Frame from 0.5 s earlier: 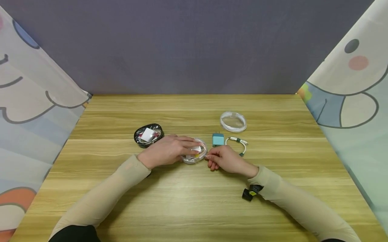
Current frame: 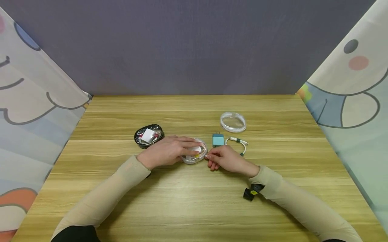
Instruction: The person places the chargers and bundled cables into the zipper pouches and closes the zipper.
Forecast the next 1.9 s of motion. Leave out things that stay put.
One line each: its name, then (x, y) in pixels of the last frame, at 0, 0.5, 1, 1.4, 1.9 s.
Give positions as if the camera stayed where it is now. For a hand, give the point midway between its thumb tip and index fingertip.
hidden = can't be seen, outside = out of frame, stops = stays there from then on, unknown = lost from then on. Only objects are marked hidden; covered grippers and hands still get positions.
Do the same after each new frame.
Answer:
clear pouch with pale pink trim and yellow-tied cable: (194, 151) (192, 146) (190, 137) (188, 133) (188, 131)
left hand: (190, 159) (188, 152) (187, 142) (185, 138) (185, 138)
right hand: (207, 163) (212, 158) (225, 144) (238, 127) (244, 121)

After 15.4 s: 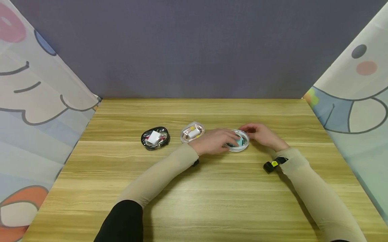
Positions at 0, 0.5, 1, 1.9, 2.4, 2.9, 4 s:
right hand: (244, 133) (244, 133) (245, 133) (247, 137) (253, 142) (255, 145) (252, 139)

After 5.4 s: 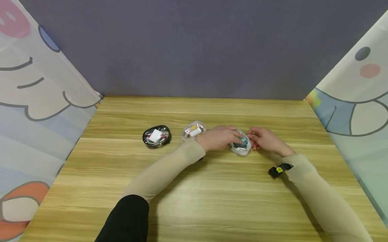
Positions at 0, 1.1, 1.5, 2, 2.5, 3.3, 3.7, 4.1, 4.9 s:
right hand: (251, 139) (255, 143) (257, 148) (258, 149) (256, 137) (260, 143) (261, 146) (259, 140) (258, 138)

